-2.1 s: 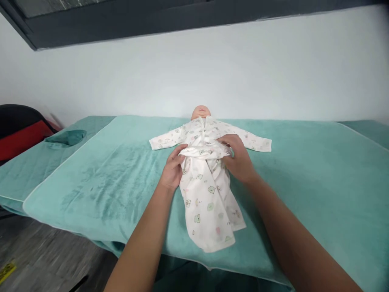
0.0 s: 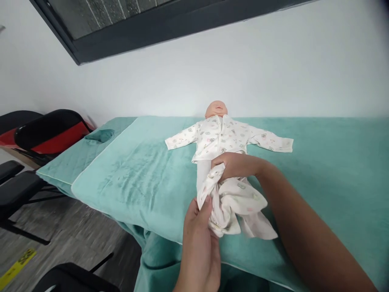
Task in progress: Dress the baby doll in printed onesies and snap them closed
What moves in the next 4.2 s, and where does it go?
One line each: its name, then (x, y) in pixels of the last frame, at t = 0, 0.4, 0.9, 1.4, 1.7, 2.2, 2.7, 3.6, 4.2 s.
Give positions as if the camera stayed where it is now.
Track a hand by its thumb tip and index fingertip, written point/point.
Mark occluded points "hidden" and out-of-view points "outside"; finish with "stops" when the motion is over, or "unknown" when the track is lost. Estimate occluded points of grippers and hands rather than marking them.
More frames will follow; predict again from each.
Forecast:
white printed baby pants: (234, 203) (226, 212) (227, 213) (226, 205) (224, 203) (222, 192) (223, 188) (223, 188) (221, 192)
left hand: (214, 194)/(213, 187) (205, 219)/(200, 216) (205, 218)/(200, 214) (192, 192)/(195, 191) (189, 180)/(191, 179) (193, 155)/(196, 153) (196, 148)/(196, 145) (169, 151)/(167, 148) (195, 164)/(198, 163)
right hand: (218, 183)/(216, 178) (213, 193)/(218, 186) (216, 196)/(216, 190) (209, 191)/(218, 184) (210, 184)/(213, 182) (212, 171)/(214, 172) (224, 146)/(230, 142) (286, 141)/(294, 139) (234, 172)/(235, 168)

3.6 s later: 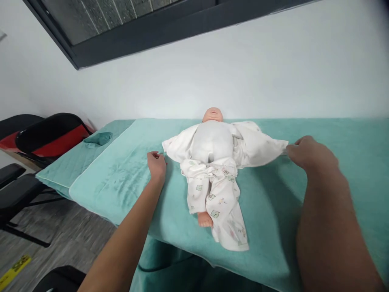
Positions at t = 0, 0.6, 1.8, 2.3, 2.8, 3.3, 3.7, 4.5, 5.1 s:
baby doll: (212, 148) (212, 148) (212, 148) (212, 148) (205, 138) (205, 137) (205, 135) (208, 138) (207, 139)
white printed baby pants: (216, 193) (215, 195) (216, 184) (216, 185) (213, 174) (210, 177) (212, 173) (212, 177) (213, 179)
left hand: (164, 155)/(162, 151) (188, 168)/(192, 166) (193, 159)/(193, 159) (194, 169)/(192, 166) (192, 154)/(185, 154) (195, 156)/(197, 149) (194, 158)/(197, 150) (191, 157)/(193, 152) (191, 155)/(187, 157)
right hand: (279, 144)/(286, 141) (226, 176)/(227, 171) (230, 148)/(234, 148) (228, 159)/(228, 152) (230, 151)/(226, 142) (224, 148)/(224, 162) (231, 143)/(234, 141) (234, 138)/(232, 148) (228, 143)/(229, 147)

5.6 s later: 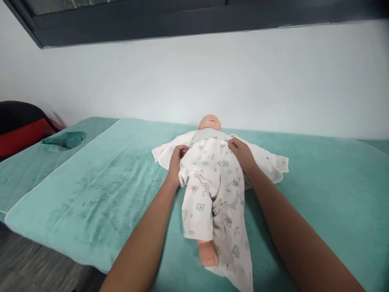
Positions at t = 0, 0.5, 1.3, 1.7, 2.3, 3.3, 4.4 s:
white printed baby pants: (215, 192) (214, 198) (213, 197) (210, 198) (210, 205) (211, 195) (210, 192)
left hand: (193, 155)/(188, 150) (192, 156)/(192, 160) unknown
right hand: (226, 142)/(228, 148) (232, 163)/(233, 164) (228, 160)/(232, 152) (229, 160)/(231, 154) (227, 155)/(231, 157) (230, 153)/(229, 152) (225, 161)/(226, 160)

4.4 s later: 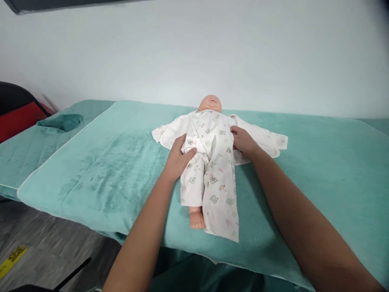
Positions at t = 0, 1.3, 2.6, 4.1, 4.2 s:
white printed baby pants: (211, 166) (205, 176) (199, 191) stops
left hand: (196, 148)/(189, 133) (191, 219)/(191, 211) (183, 156)/(188, 151) (178, 168)/(181, 169) (174, 162)/(175, 164)
right hand: (226, 138)/(226, 137) (202, 215)/(198, 206) (233, 167)/(229, 171) (229, 180)/(225, 186) (234, 177)/(227, 179)

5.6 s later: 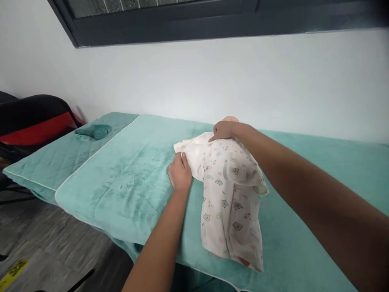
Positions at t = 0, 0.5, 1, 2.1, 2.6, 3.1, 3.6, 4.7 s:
left hand: (183, 155)/(184, 158) (191, 159)/(195, 156) (211, 167)/(217, 160) (219, 133)/(223, 138) (233, 127)/(234, 129) (233, 127)/(234, 128) (236, 127)/(234, 130) (229, 128)/(232, 127)
right hand: (210, 141)/(217, 138) (214, 135)/(218, 133) (217, 144)/(203, 146) (236, 135)/(239, 137) (239, 130)/(238, 130) (238, 127)/(237, 125) (237, 129)/(235, 128) (237, 133)/(236, 127)

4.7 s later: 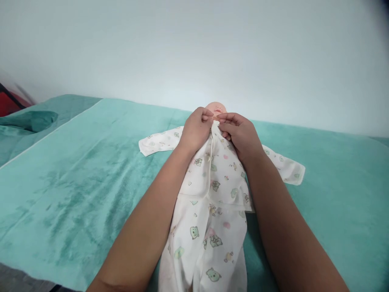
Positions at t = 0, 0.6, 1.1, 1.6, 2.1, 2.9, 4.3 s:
left hand: (211, 121)/(214, 119) (208, 147)/(215, 142) (211, 139)/(213, 143) (213, 139)/(213, 139) (216, 141)/(214, 138) (204, 150)/(208, 151) (215, 166)/(207, 171)
right hand: (220, 129)/(219, 119) (210, 150)/(219, 147) (223, 141)/(227, 147) (218, 145)/(217, 143) (207, 150)/(214, 143) (203, 163)/(218, 171) (217, 156)/(226, 170)

